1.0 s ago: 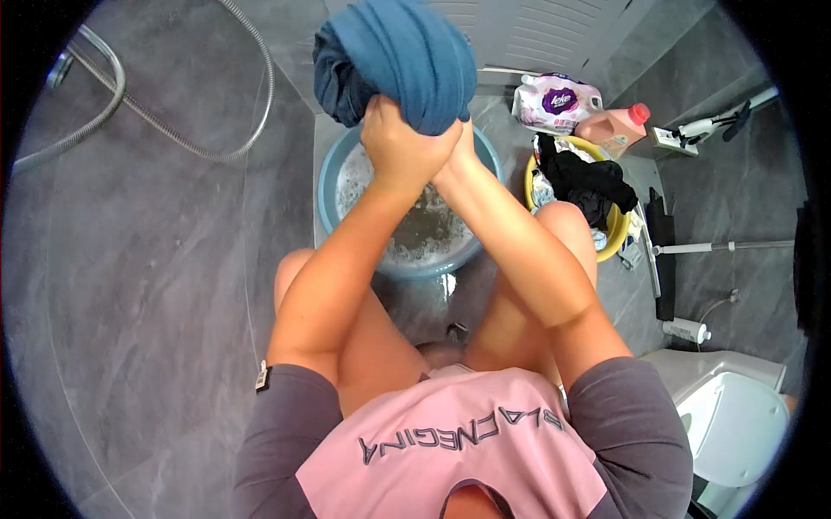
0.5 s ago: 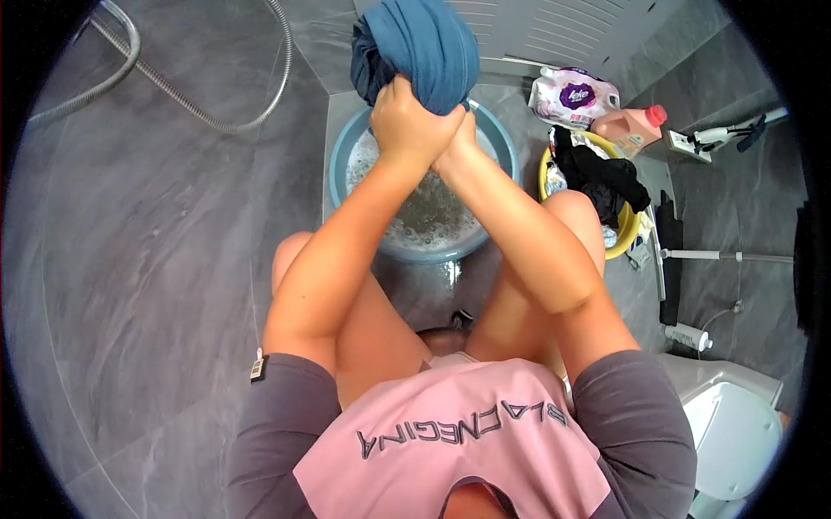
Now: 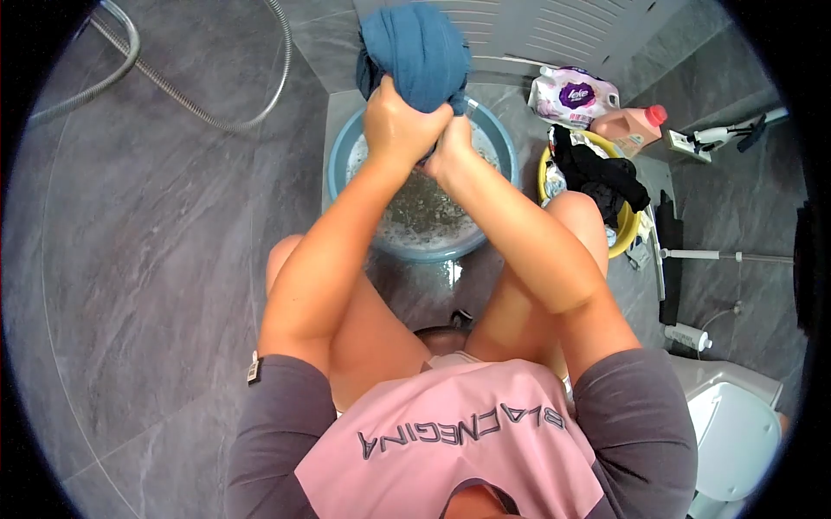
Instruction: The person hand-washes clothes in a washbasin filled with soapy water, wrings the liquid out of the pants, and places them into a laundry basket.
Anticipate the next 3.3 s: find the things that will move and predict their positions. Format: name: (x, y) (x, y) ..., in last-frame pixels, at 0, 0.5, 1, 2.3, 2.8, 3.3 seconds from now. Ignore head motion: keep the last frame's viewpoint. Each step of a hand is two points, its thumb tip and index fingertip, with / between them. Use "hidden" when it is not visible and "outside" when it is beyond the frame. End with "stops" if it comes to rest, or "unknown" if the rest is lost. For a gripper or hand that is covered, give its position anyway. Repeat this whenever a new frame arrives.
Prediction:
blue denim pants: (415, 58) (402, 99) (375, 120) (640, 155) (632, 161) (616, 164)
left hand: (442, 101)/(404, 78) (389, 128)/(375, 87) (323, 174)/(340, 108) (612, 146)/(611, 144) (618, 189)/(627, 167) (489, 199)/(480, 172)
right hand: (451, 90)/(418, 92) (455, 119)/(488, 75) (491, 96)/(491, 92) (665, 174)/(669, 183) (622, 183)/(640, 171) (533, 187)/(536, 161)

